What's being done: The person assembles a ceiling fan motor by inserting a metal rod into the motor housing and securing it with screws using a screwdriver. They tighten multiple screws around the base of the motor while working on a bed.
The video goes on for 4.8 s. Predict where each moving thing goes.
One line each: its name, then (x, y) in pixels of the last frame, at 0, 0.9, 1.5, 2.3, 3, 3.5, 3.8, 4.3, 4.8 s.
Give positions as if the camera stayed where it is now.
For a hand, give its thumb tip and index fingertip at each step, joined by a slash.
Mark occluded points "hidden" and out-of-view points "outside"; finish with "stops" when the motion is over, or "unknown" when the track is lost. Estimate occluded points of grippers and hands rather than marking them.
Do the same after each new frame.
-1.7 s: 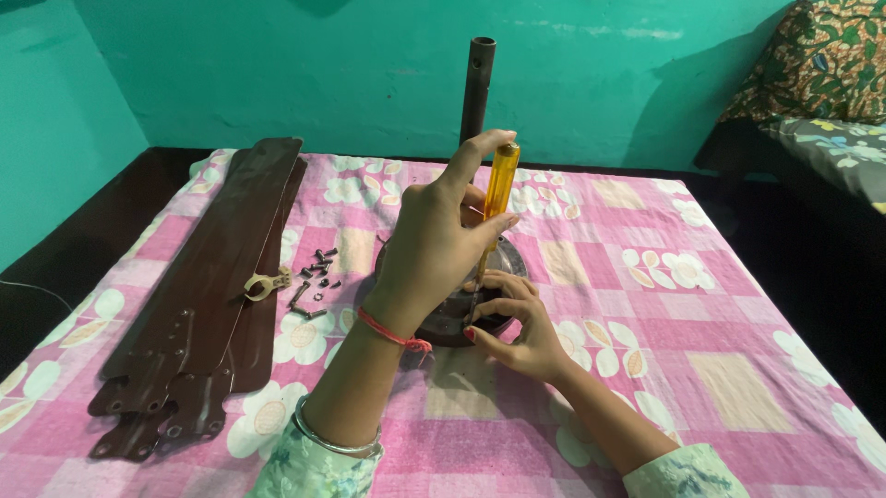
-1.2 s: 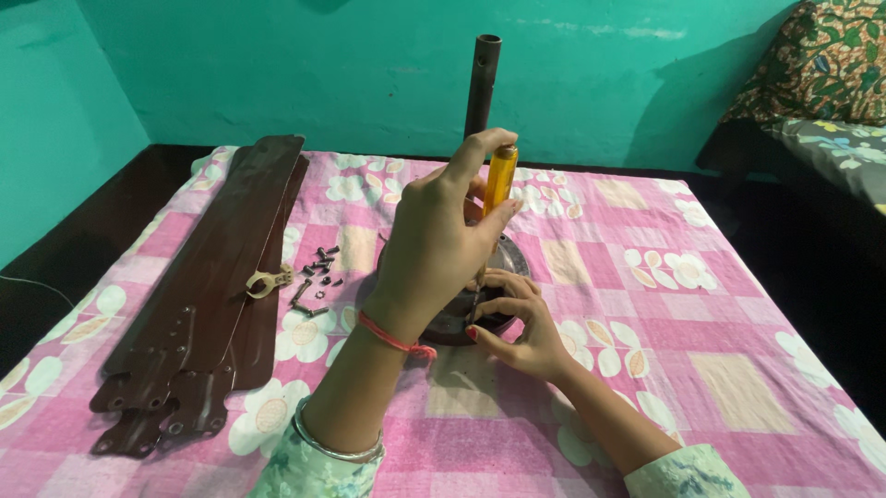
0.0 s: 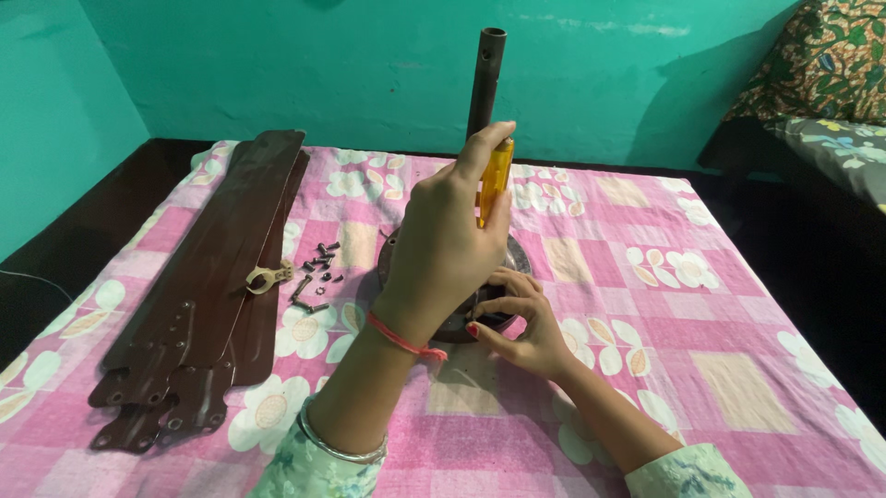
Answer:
left hand: (516, 193)/(510, 118) (522, 186)/(517, 118) (516, 189)/(516, 125) (515, 179)/(506, 121) stops

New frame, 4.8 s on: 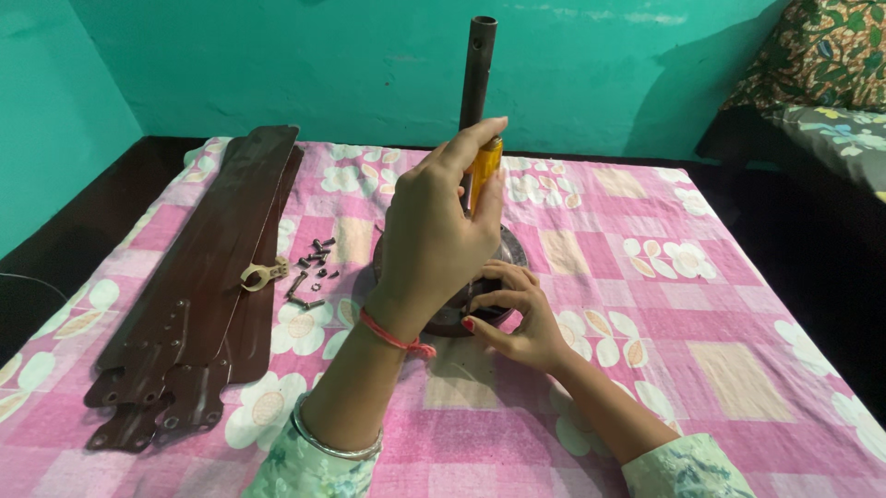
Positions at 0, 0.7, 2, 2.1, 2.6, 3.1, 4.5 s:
left hand: (507, 172)/(504, 113) (495, 167)/(493, 119) (523, 189)/(509, 129) (522, 187)/(502, 129) (519, 192)/(513, 132) (513, 196)/(497, 134) (513, 193)/(496, 128)

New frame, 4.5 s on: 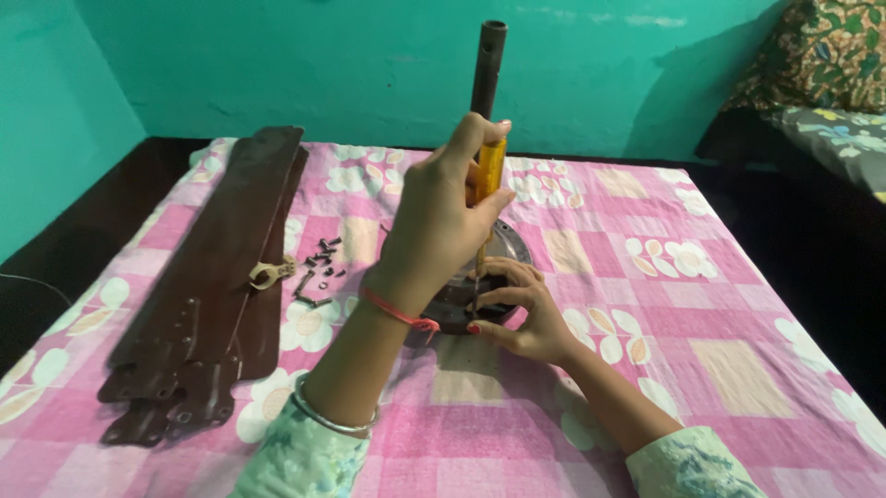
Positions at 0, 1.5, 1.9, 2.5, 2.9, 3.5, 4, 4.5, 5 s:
yellow-handled screwdriver: (486, 201) (334, 330) stops
round fan motor with metal rod: (458, 270) (468, 251) (464, 244) (478, 243) (483, 238) (472, 239) stops
left hand: (515, 190)/(499, 125) (408, 222)/(394, 260) (403, 215)/(399, 253) (295, 243)/(294, 242) (304, 255)/(301, 254) (415, 243)/(421, 244) (424, 254)/(425, 235) (412, 246)/(413, 238) (404, 242)/(407, 231)
right hand: (476, 331)/(477, 310) (530, 219)/(519, 246) (534, 216)/(525, 249) (544, 215)/(530, 216) (543, 216)/(530, 214) (540, 228)/(529, 236) (547, 228)/(534, 236) (543, 231)/(531, 242) (547, 236)/(535, 246)

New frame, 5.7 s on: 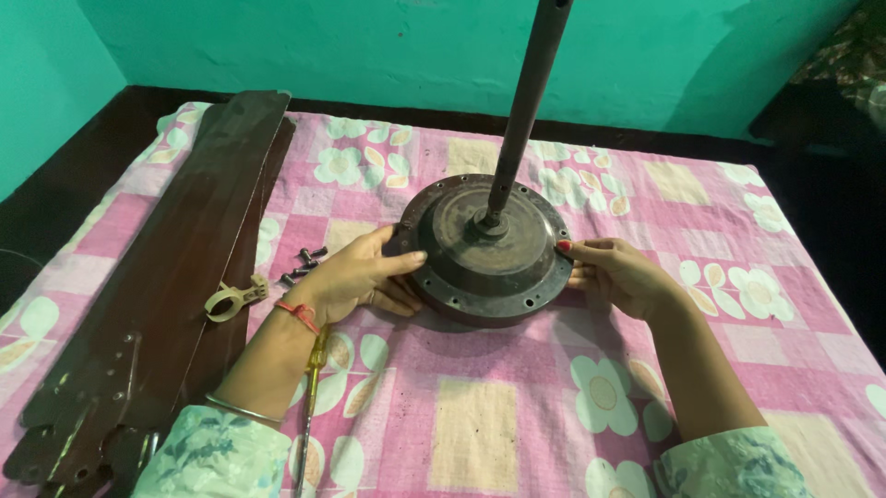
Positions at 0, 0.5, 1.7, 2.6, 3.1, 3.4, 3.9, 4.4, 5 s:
small metal washer: (302, 316) (302, 316) (302, 316) (302, 316) (365, 295) (408, 280) (481, 294) (496, 308) (510, 310)
left hand: (420, 257)/(423, 239) (417, 256)/(418, 229) (446, 295)/(426, 215) (293, 281)/(296, 267) (304, 315)/(297, 295) (397, 282)/(392, 277) (479, 295)/(468, 292) (474, 306)/(488, 302) (479, 324)/(502, 313)
right hand: (572, 243)/(558, 253) (567, 244)/(556, 254) (564, 238)/(551, 246) (586, 219)/(561, 207) (580, 222)/(555, 212) (579, 223)/(558, 213) (567, 230)/(554, 211) (573, 226)/(556, 209) (575, 225)/(558, 208)

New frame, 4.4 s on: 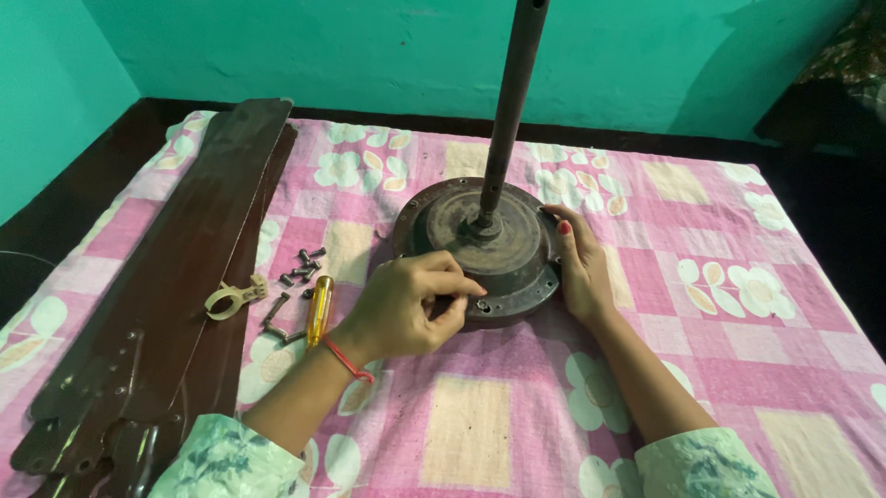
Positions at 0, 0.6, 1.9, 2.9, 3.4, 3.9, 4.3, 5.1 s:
yellow-handled screwdriver: (317, 325) (317, 325) (317, 325) (317, 325) (317, 325) (317, 325) (317, 325) (364, 287)
long dark screw: (275, 332) (275, 332) (275, 332) (280, 334) (295, 308) (460, 272) (464, 263) (513, 253)
left hand: (462, 303)/(476, 299) (467, 321)/(489, 310) (484, 314)/(489, 305) (259, 328)/(271, 316) (278, 314)/(289, 301) (438, 279)/(448, 267) (449, 274)/(460, 256) (391, 264)/(394, 199)
right hand: (562, 224)/(547, 208) (564, 223)/(549, 207) (560, 224)/(549, 206) (561, 228)/(549, 209) (563, 229)/(561, 205) (498, 277)/(485, 261) (487, 279)/(472, 242) (524, 263)/(517, 243)

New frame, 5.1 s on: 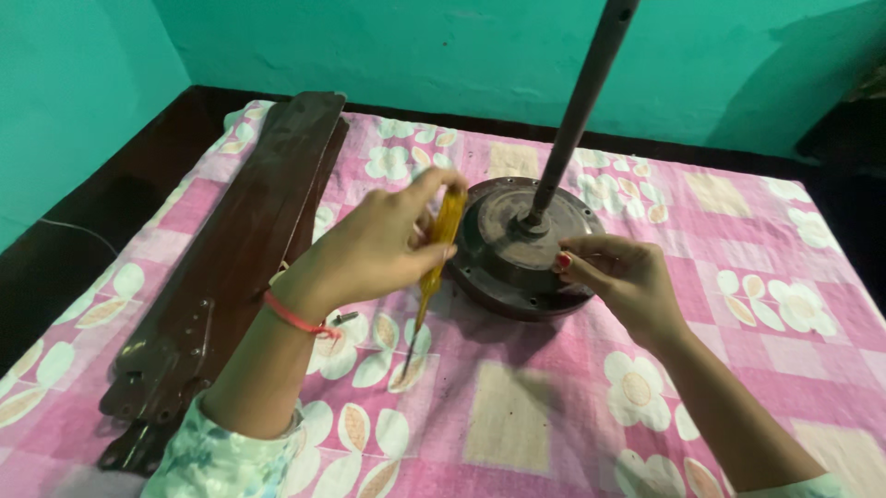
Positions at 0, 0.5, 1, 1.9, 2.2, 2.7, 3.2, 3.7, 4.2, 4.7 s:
yellow-handled screwdriver: (433, 266) (443, 200) (456, 112) (529, 152) (527, 159) (522, 162) (523, 163) (522, 163) (524, 163) (534, 158)
long dark screw: (561, 252) (552, 252) (543, 252) (529, 276) (532, 277) (536, 285) stops
left hand: (449, 250)/(458, 189) (407, 19)/outside (433, 55)/outside (534, 138)/(535, 56) (520, 160)/(534, 65) (523, 161)/(540, 61) (527, 161)/(544, 62) (530, 161)/(544, 62) (528, 158)/(542, 60) (538, 151)/(544, 52)
right hand: (570, 263)/(564, 243) (784, 121)/(786, 120) (546, 257)/(540, 245) (531, 284)/(533, 268) (533, 286)/(533, 269) (539, 295)/(538, 278) (538, 296)/(539, 279) (539, 297)/(539, 285) (536, 299)/(538, 288) (540, 306)/(539, 279)

